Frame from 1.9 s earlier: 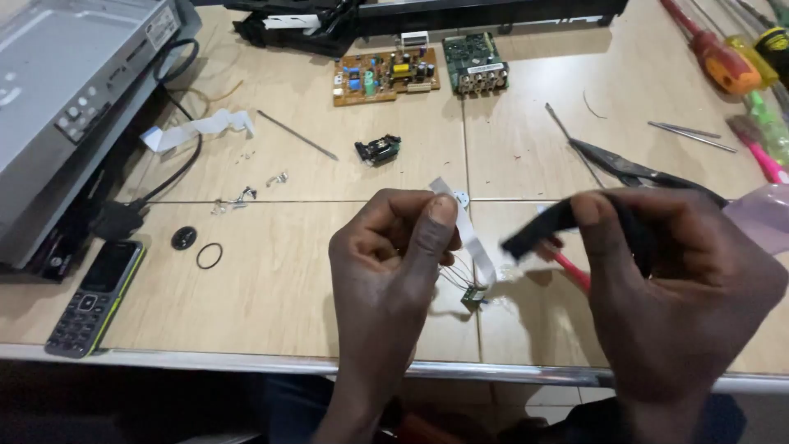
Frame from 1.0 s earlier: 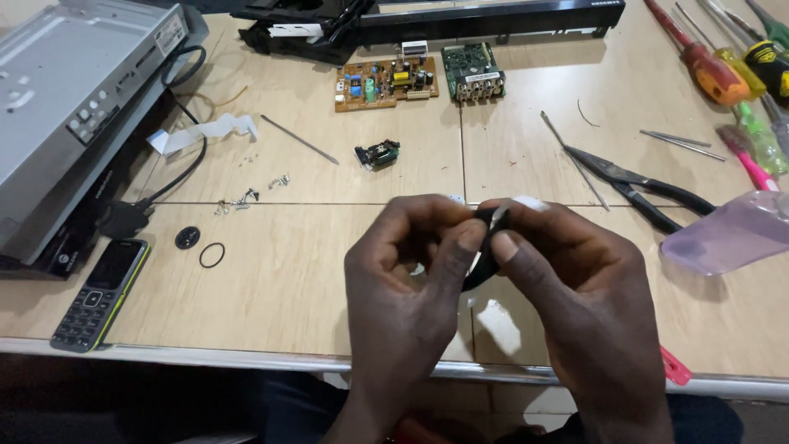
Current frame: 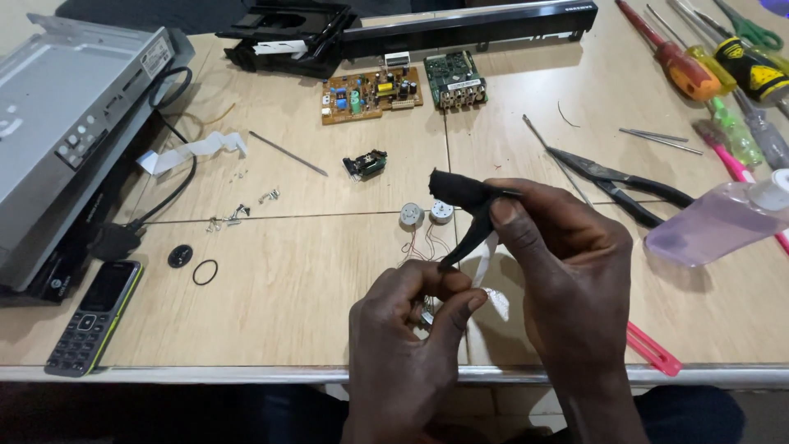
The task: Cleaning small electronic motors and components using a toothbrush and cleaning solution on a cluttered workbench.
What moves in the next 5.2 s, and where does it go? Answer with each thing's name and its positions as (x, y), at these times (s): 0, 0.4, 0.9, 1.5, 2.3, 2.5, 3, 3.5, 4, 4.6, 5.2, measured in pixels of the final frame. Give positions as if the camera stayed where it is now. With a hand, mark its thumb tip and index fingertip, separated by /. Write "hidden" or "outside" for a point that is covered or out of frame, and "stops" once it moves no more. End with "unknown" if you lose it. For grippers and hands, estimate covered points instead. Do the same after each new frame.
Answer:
black cloth strip: (469, 205) (471, 217) (460, 232) (456, 241) (451, 253) (438, 253) (429, 259) (432, 267) (437, 274) (418, 278) (415, 277)
white ribbon cable with small connector board: (485, 259) (493, 250) (502, 216) (477, 290) (454, 210) (447, 213) (435, 209) (452, 213) (444, 205) (421, 218) (409, 197)
left hand: (477, 293)/(463, 289) (475, 297)/(462, 293) (478, 301)/(459, 299) (484, 210)/(482, 211) (447, 165)/(441, 185) (435, 159)/(432, 177) (411, 146)/(412, 162) (399, 139)/(405, 142) (445, 224)/(444, 236) (412, 190)/(419, 203) (391, 182)/(408, 193)
right hand: (495, 208)/(493, 184) (496, 210)/(493, 212) (477, 230)/(513, 244) (473, 226)/(468, 231) (465, 230)/(460, 253) (454, 246)/(445, 237) (441, 261)/(427, 247) (449, 251)/(430, 261) (442, 263)/(430, 247) (422, 276)/(427, 280) (425, 276)/(425, 282)

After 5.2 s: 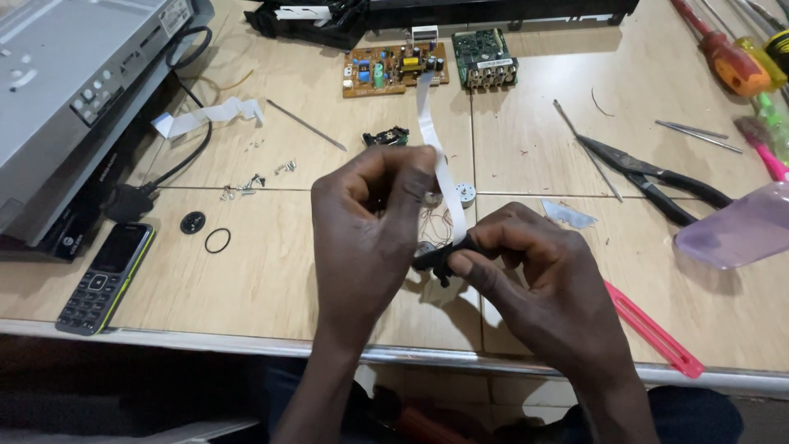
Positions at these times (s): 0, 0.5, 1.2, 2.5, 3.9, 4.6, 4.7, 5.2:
black cloth strip: (440, 258) (447, 241) (458, 230) (492, 193) (491, 201) (504, 190) (511, 194) (520, 182)
white ribbon cable with small connector board: (443, 173) (494, 177) (495, 181) (537, 169) (494, 243) (510, 232) (515, 231) (511, 237)
left hand: (428, 154)/(442, 169) (465, 285)/(432, 284) (460, 273)/(439, 255) (470, 264)/(467, 266) (474, 275)/(469, 280) (472, 286)/(469, 288) (473, 287)/(471, 291) (473, 289)/(468, 295)
right hand: (451, 258)/(450, 264) (467, 247)/(476, 247) (479, 237)/(471, 231) (529, 192)/(516, 188) (524, 201)/(520, 194) (544, 187)/(534, 204) (550, 181)/(540, 217) (542, 195)/(549, 177)

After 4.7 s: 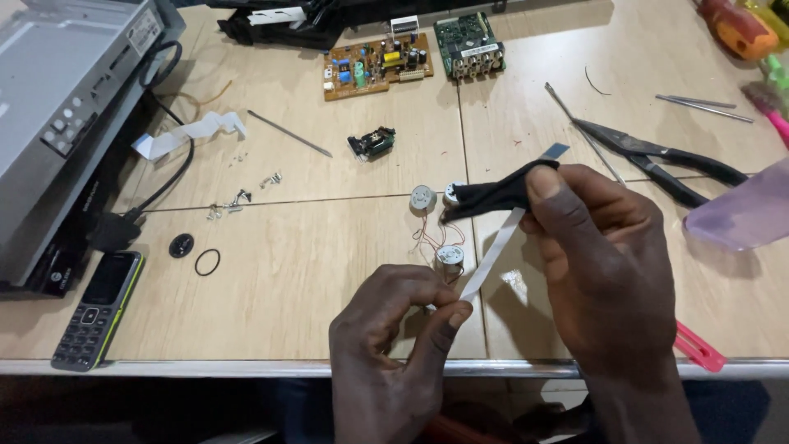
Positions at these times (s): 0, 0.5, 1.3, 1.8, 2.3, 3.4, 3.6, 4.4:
black cloth strip: (496, 195) (505, 181) (497, 195) (497, 197) (501, 223) (497, 226) (496, 230) (468, 240)
white ribbon cable with small connector board: (503, 236) (499, 241) (507, 245) (497, 248) (516, 267) (500, 291) (498, 291) (466, 204)
left hand: (462, 299)/(461, 302) (462, 301)/(458, 308) (463, 302)/(460, 307) (463, 298)/(460, 303) (482, 299)/(474, 307) (469, 228)/(479, 220) (466, 227)/(481, 218) (446, 168)/(446, 174)
right hand: (537, 178)/(529, 218) (529, 194)/(536, 173) (537, 187)/(521, 189) (530, 199)/(526, 171) (529, 186)/(525, 227) (480, 241)/(486, 213) (476, 238)/(481, 217) (470, 241)/(474, 243)

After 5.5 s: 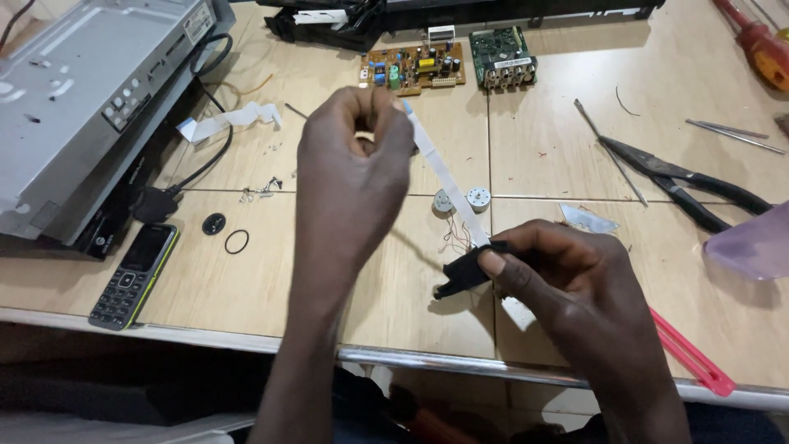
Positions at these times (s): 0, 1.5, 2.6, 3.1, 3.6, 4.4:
black cloth strip: (465, 270) (454, 219) (462, 268) (362, 218) (304, 226) (322, 229)
white ribbon cable with small connector board: (446, 180) (449, 184) (437, 211) (415, 235) (470, 218) (467, 333)
left hand: (398, 106)/(394, 134) (443, 228)/(439, 227) (486, 270)/(471, 289) (372, 225)/(378, 216) (329, 218)/(297, 188) (472, 270)/(465, 250)
right hand: (484, 259)/(479, 264) (477, 307)/(509, 265) (485, 295)/(499, 276) (487, 286)/(497, 277) (501, 283)/(499, 285) (490, 274)/(492, 270)

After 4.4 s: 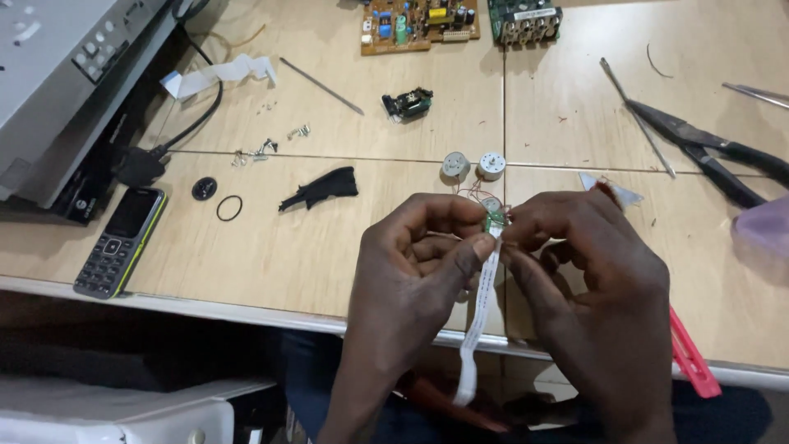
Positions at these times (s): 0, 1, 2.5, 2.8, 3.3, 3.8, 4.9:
white ribbon cable with small connector board: (481, 308) (479, 261) (485, 270) (475, 250) (468, 249) (463, 255) (358, 219)
small round silver motor: (491, 207) (491, 207) (491, 207) (491, 207) (491, 207) (491, 207) (463, 196)
left hand: (490, 241)/(480, 218) (487, 294)/(469, 265) (485, 268)/(474, 258) (484, 278)/(486, 268) (481, 276)/(477, 270) (488, 293)/(479, 279) (354, 252)/(361, 243)
right hand: (509, 245)/(513, 240) (494, 285)/(523, 251) (503, 309)/(538, 279) (500, 303)/(539, 278) (492, 296)/(496, 277) (510, 294)/(495, 287) (462, 214)/(466, 193)

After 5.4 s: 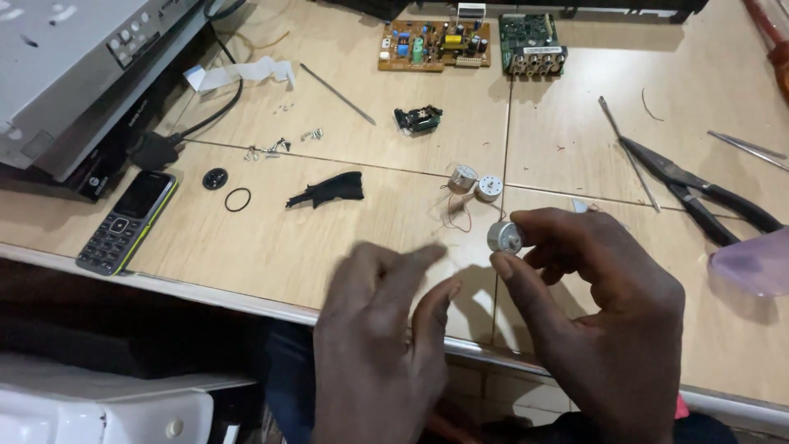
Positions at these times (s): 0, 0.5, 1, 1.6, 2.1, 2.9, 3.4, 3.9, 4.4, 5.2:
white ribbon cable with small connector board: (352, 214) (334, 214) stops
small round silver motor: (504, 238) (489, 255) (464, 281) (457, 255) (449, 255) (454, 265) (459, 268) (466, 264) (473, 260) (477, 262)
red toothbrush: (681, 406) (681, 406) (681, 406) (591, 271) (569, 311) (569, 306) (613, 315) (514, 291) (590, 319) (527, 304)
left hand: (451, 278)/(444, 245) (440, 271)/(451, 237) (454, 280)/(470, 260) (448, 262)/(461, 239) (442, 259)/(455, 239) (458, 278)/(460, 256) (474, 286)/(465, 255) (477, 280)/(471, 264) (482, 280)/(471, 252) (458, 280)/(479, 251)
right hand: (503, 252)/(516, 228) (486, 264)/(502, 239) (468, 297)/(468, 261) (613, 304)/(613, 286) (594, 341)/(602, 327) (597, 340)/(597, 311) (660, 357)/(648, 327) (546, 322)/(536, 301) (621, 360)/(611, 333) (559, 349)/(540, 336)

